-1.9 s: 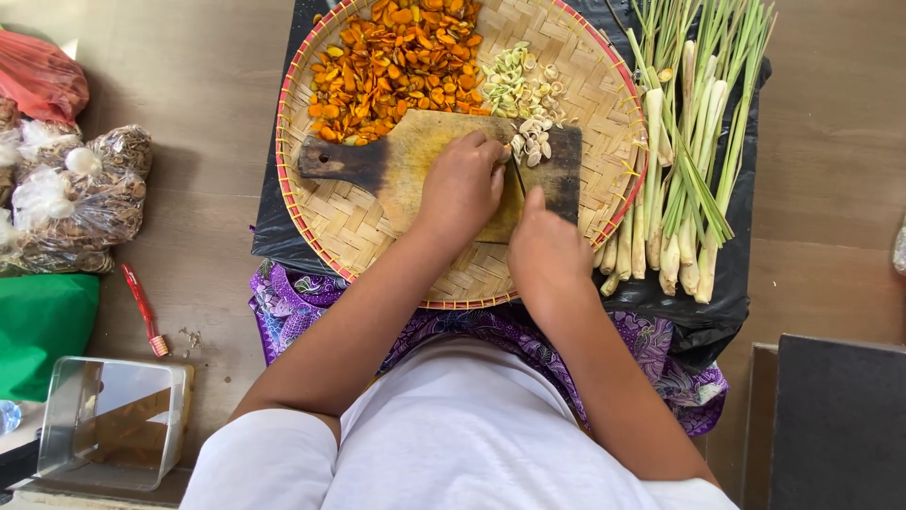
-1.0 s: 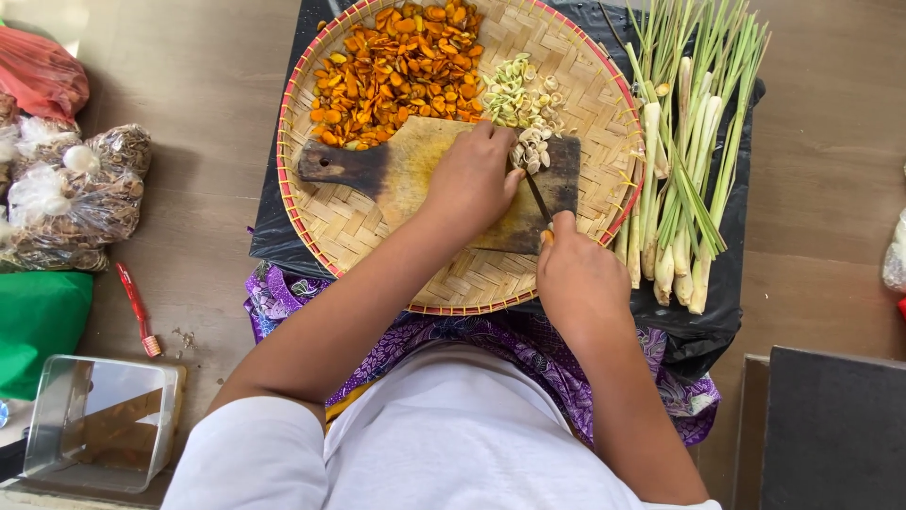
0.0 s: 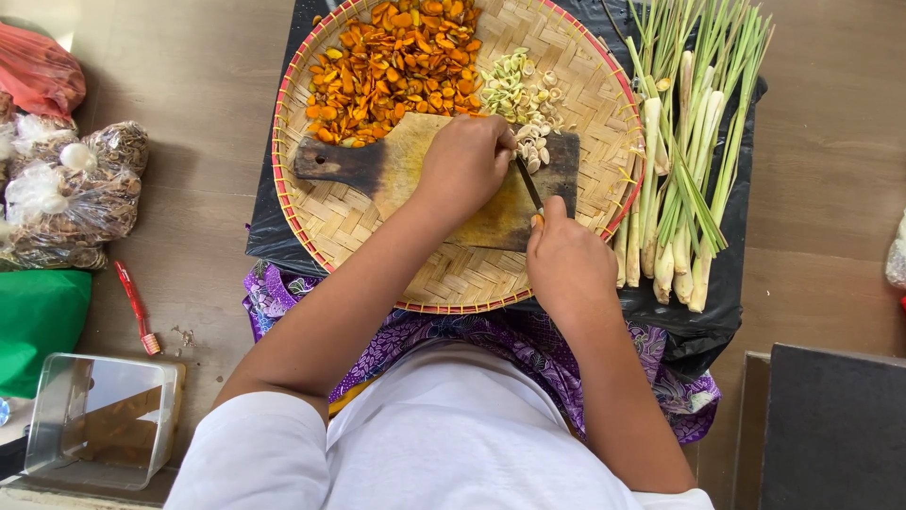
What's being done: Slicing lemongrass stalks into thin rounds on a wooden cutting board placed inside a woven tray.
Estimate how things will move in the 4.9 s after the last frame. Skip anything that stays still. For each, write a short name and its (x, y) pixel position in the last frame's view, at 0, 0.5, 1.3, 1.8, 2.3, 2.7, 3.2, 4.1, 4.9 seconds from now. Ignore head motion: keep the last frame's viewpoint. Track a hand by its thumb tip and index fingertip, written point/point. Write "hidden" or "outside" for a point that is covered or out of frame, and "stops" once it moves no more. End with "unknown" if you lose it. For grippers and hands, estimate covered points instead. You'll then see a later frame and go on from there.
small dark-bladed knife: (532, 190) (531, 190) (529, 191) (528, 194) (525, 193) (531, 190) (532, 184) (515, 167) (523, 189)
trimmed lemongrass stalk: (507, 153) (470, 197) (467, 201) (467, 202) (468, 204) (467, 202) (487, 167) (501, 163) (503, 161)
left hand: (502, 153)/(505, 152) (499, 149)/(506, 145) (496, 154)/(494, 155) (495, 156)/(492, 160) (501, 154)/(499, 154) (496, 139)/(500, 140) (476, 182)/(480, 150) (494, 180)/(506, 171) (494, 187)/(503, 174)
right hand: (543, 221)/(549, 225) (538, 222)/(546, 227) (540, 225)/(545, 225) (542, 228)/(544, 226) (538, 222)/(542, 231) (542, 220)/(545, 224) (545, 216)/(548, 215) (521, 199)/(529, 200) (529, 220)/(536, 226)

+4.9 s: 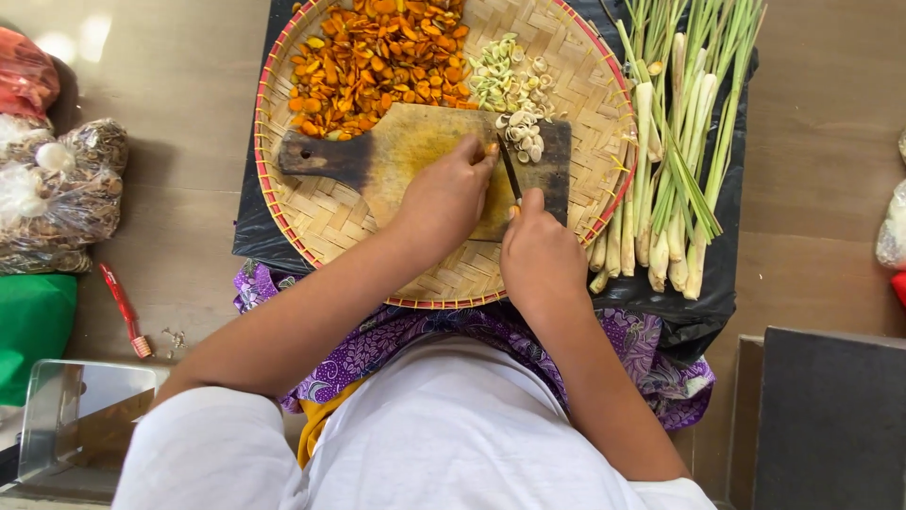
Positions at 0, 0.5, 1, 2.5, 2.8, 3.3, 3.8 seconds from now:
small dark-bladed knife: (512, 178) (497, 150) (501, 164) (504, 165) (505, 164) (504, 159) (508, 173)
right hand: (519, 210)/(526, 216) (504, 195)/(515, 181) (506, 199)/(517, 198) (509, 198)/(523, 194) (513, 202)/(522, 194) (517, 201)/(523, 193) (511, 207)/(523, 212)

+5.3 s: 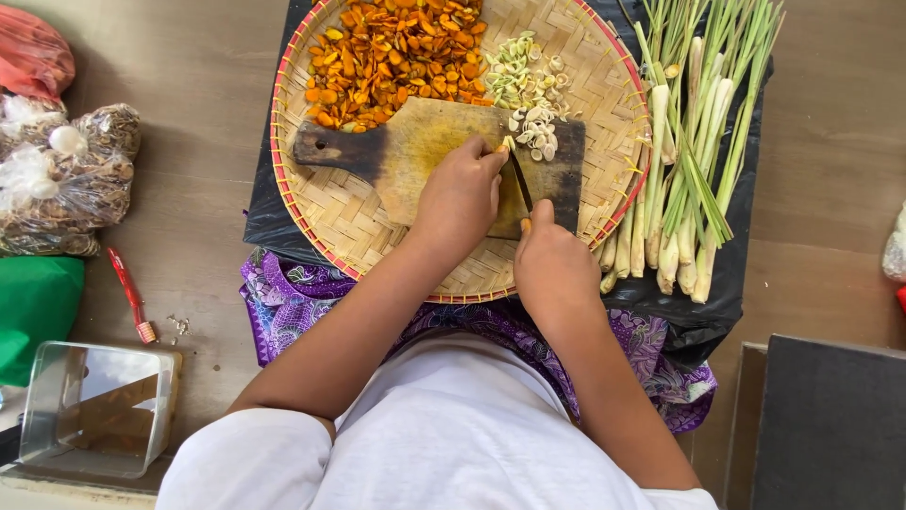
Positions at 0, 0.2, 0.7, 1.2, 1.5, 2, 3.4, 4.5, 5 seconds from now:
small dark-bladed knife: (522, 186) (519, 180) (504, 146) (514, 178) (511, 177) (522, 168) (515, 161) (509, 144) (514, 167)
right hand: (530, 224)/(540, 224) (523, 216)/(535, 217) (514, 188)/(520, 179) (522, 223)/(533, 215) (519, 220)/(531, 215) (527, 201)/(540, 207) (526, 201)/(535, 188) (515, 181)/(524, 174) (518, 203)/(534, 198)

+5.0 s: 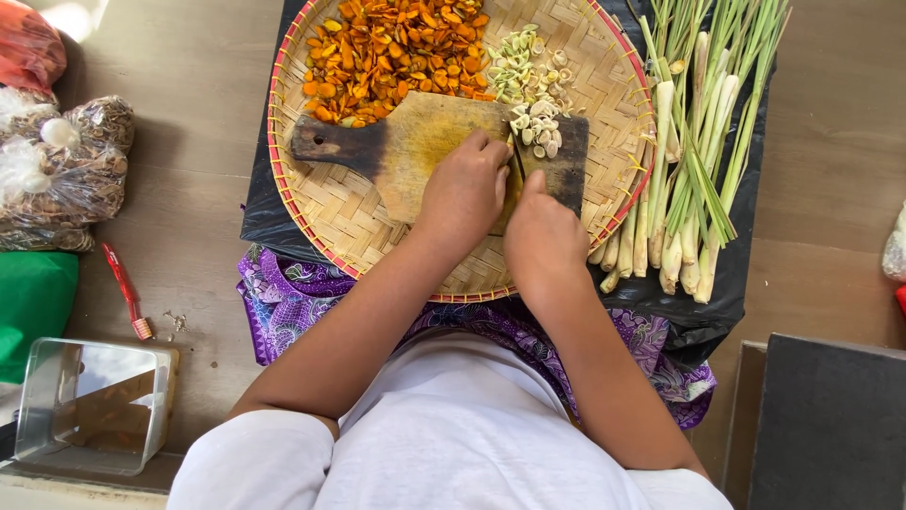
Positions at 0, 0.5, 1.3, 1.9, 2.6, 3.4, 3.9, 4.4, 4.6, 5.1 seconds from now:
right hand: (523, 201)/(539, 196) (529, 218)/(546, 217) (523, 219)/(537, 195) (530, 220)/(543, 200) (524, 201)/(537, 208) (520, 209)/(538, 183) (528, 222)/(536, 200) (529, 206)/(539, 195) (532, 220)/(549, 193) (536, 212)/(547, 212)

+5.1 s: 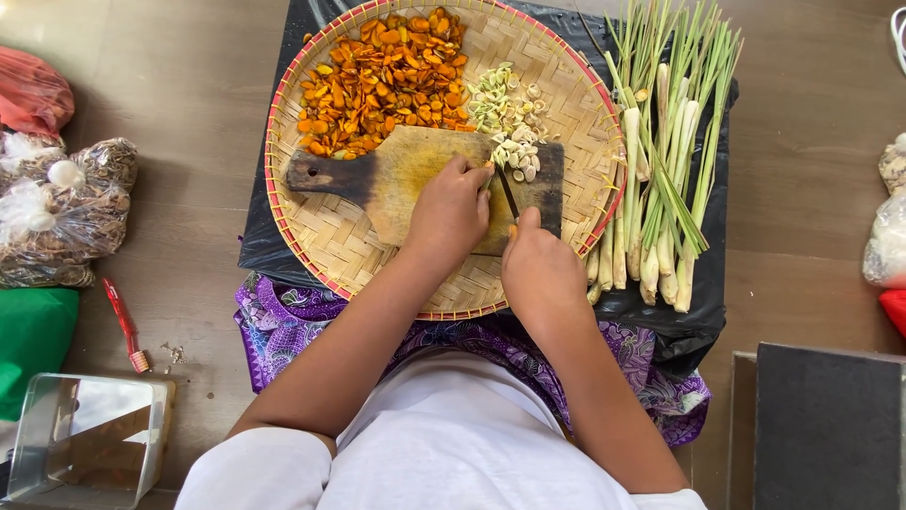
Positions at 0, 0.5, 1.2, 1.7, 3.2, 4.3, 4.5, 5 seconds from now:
small dark-bladed knife: (508, 195) (494, 167) (495, 169) (499, 185) (500, 191) (501, 193) (500, 190) (497, 181)
right hand: (519, 231)/(529, 230) (504, 211)/(511, 202) (505, 216)/(515, 195) (507, 222)/(518, 216) (509, 232)/(521, 223) (505, 225)/(518, 231) (504, 226)/(518, 225) (500, 220)/(519, 202)

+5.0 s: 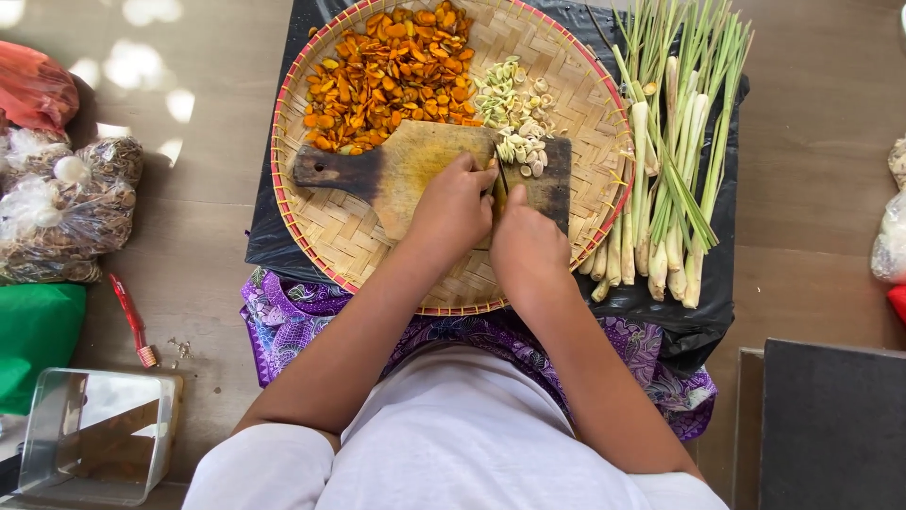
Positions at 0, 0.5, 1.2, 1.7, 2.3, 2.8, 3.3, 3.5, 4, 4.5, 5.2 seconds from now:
small dark-bladed knife: (503, 178) (502, 172) (510, 191) (503, 181) (509, 199) (512, 204) (508, 201) (506, 199) (505, 189) (502, 184) (510, 178)
right hand: (505, 217)/(525, 199) (506, 211)/(519, 202) (519, 223)/(531, 225) (505, 220)/(521, 216) (521, 250)/(533, 224) (522, 245)/(535, 228) (511, 237)/(525, 240) (510, 236)/(524, 237) (509, 222)/(522, 220) (510, 216)/(522, 217) (517, 205)/(528, 214)

